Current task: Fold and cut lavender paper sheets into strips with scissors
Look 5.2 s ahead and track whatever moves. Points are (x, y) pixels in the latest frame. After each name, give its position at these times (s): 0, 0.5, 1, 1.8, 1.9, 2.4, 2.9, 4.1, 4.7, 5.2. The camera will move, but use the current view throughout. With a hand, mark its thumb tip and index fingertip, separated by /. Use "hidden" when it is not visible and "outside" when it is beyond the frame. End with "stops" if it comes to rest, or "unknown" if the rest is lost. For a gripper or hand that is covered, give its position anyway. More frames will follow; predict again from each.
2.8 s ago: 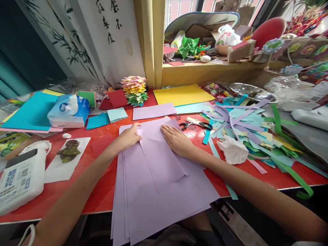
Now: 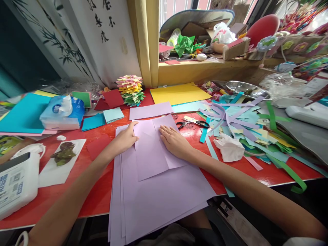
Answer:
lavender paper strip: (150, 149) (151, 145) (150, 143) (147, 143) (146, 141) (146, 144) (145, 141) (135, 149) (130, 153) (133, 160)
lavender paper strip: (171, 141) (170, 137) (168, 134) stops
left hand: (139, 136)/(139, 123) (142, 139)/(140, 124) (142, 138)/(138, 123) (140, 141)/(137, 127) (138, 139)/(135, 126) (140, 145)/(137, 132) (138, 144)/(135, 131) (133, 157)/(131, 143) (130, 162)/(128, 148) (127, 166)/(129, 154)

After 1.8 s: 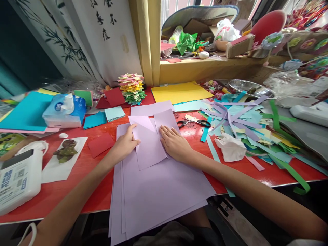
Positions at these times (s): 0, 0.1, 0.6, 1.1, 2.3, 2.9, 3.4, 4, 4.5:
lavender paper strip: (148, 141) (147, 140) (146, 143) (146, 140) (136, 148) (131, 152) (133, 159) (172, 167) (169, 171)
lavender paper strip: (169, 133) (169, 133) (169, 133) (169, 133) (169, 133) (169, 133) (167, 134) (158, 184) (156, 182)
left hand: (140, 139)/(137, 126) (139, 137)/(136, 124) (140, 144)/(138, 131) (138, 142)/(135, 130) (134, 156)/(131, 141) (131, 160)/(128, 146) (127, 164)/(130, 152) (148, 154)/(149, 160) (150, 148)/(143, 139)

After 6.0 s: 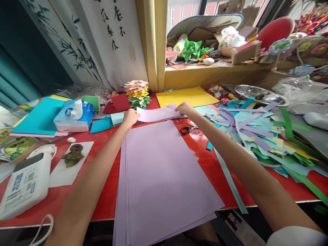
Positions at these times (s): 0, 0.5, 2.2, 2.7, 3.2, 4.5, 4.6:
large lavender paper sheet: (164, 176) (164, 176) (164, 176) (164, 176) (162, 172) (162, 169) (163, 169)
left hand: (140, 117)/(138, 117) (144, 118)/(140, 114) (141, 118)/(139, 112) (152, 211)/(160, 183) (142, 244)/(156, 219) (130, 191)/(133, 175) (130, 193)/(135, 188)
right hand: (175, 111)/(177, 108) (175, 112)/(176, 108) (174, 113)/(172, 108) (187, 153)/(181, 145) (193, 242)/(178, 197) (212, 219)/(194, 210) (210, 219)/(192, 209)

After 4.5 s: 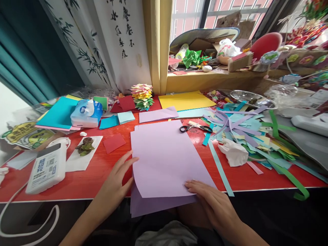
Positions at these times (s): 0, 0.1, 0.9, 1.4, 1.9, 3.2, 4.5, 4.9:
left hand: (137, 172)/(139, 162) (137, 173)/(140, 171) (151, 146)/(149, 151) (153, 143)/(151, 146) (154, 142)/(153, 145) (156, 142)/(152, 143) (186, 199)/(193, 179) (179, 193)/(186, 175)
right hand: (202, 195)/(188, 188) (201, 195)/(186, 188) (197, 195)/(190, 175) (197, 195)/(193, 177) (197, 200)/(192, 184) (196, 197)/(192, 185) stops

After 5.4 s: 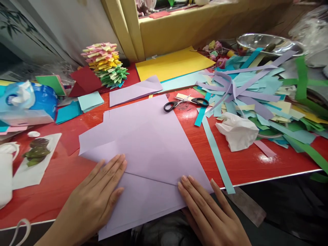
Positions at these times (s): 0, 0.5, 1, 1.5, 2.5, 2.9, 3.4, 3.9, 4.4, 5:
large lavender paper sheet: (139, 149) (138, 150) (137, 150) (133, 147) (123, 142) (123, 143) (123, 143) (124, 139) (125, 166) (132, 158)
black-handled scissors: (184, 103) (184, 103) (184, 103) (184, 103) (179, 100) (194, 121) (186, 121) (176, 135) (176, 134) (157, 135)
left hand: (121, 188)/(128, 164) (96, 189)/(101, 164) (94, 189)/(97, 165) (99, 185)/(102, 164) (101, 168)/(108, 160) (86, 199)/(91, 179) (80, 181)/(87, 162) (109, 161)/(126, 153) (89, 149)/(100, 138) (121, 133)/(128, 120)
right hand: (186, 204)/(179, 187) (196, 210)/(186, 193) (214, 219)/(198, 202) (224, 135)/(213, 132) (184, 102)/(184, 98) (195, 125)/(189, 119) (189, 126)/(185, 121) (176, 140)/(174, 132) (177, 140)/(171, 124) (158, 143)/(152, 127)

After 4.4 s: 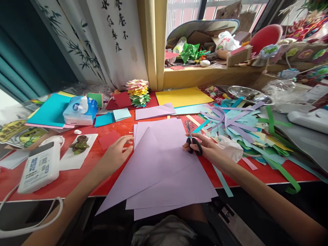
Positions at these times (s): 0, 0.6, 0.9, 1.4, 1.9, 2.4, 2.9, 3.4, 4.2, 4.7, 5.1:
large lavender paper sheet: (151, 161) (151, 159) (152, 158) (152, 155) (147, 125) (146, 113) (147, 107) (146, 105) (148, 105) (150, 107) (152, 109)
black-handled scissors: (191, 140) (178, 140) (174, 141) (177, 139) (185, 160) (183, 168) (183, 167) (183, 167) (183, 168) (182, 167) (181, 166)
left hand: (133, 144)/(136, 139) (147, 138)/(152, 130) (151, 138)/(149, 129) (144, 136)/(140, 142) (124, 111)/(124, 118) (116, 107)/(119, 116) (115, 107)/(117, 117) (112, 107)/(116, 118) (114, 109)/(119, 119) (116, 111)/(121, 120) (118, 112)/(122, 121)
right hand: (192, 144)/(187, 135) (178, 146)/(173, 136) (175, 146)/(170, 139) (177, 144)/(174, 136) (180, 167)/(175, 160) (180, 178)/(172, 169) (182, 177)/(171, 169) (179, 177)/(173, 171) (177, 178)/(172, 170) (177, 177)/(171, 171) (174, 178)/(177, 175)

